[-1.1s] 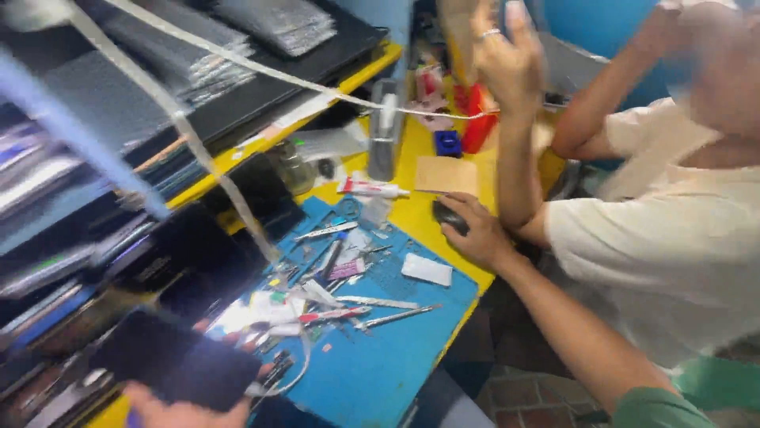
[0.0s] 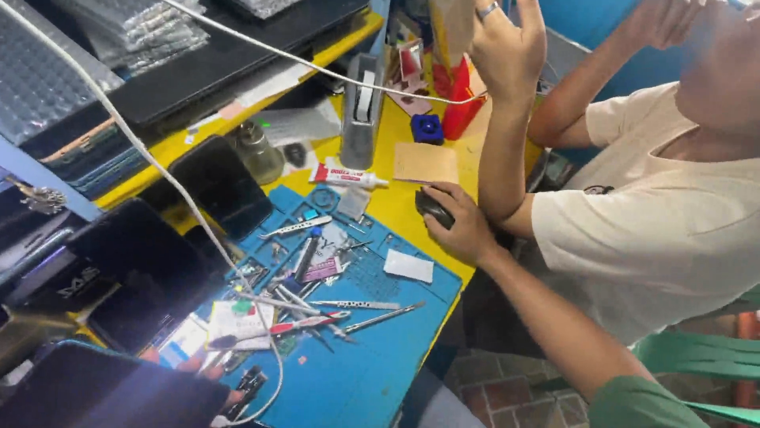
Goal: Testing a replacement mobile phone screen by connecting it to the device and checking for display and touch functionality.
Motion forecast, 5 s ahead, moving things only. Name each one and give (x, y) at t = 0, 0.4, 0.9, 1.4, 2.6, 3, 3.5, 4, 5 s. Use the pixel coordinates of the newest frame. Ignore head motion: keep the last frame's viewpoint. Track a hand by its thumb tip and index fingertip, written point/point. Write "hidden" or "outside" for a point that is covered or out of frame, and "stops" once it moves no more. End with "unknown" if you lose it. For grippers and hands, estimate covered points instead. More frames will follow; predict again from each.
black smartphone with white cable plugged in: (113, 392) (134, 384) (127, 393) stops
left hand: (150, 356)/(204, 353) (69, 423)/(154, 353) outside/(159, 349) stops

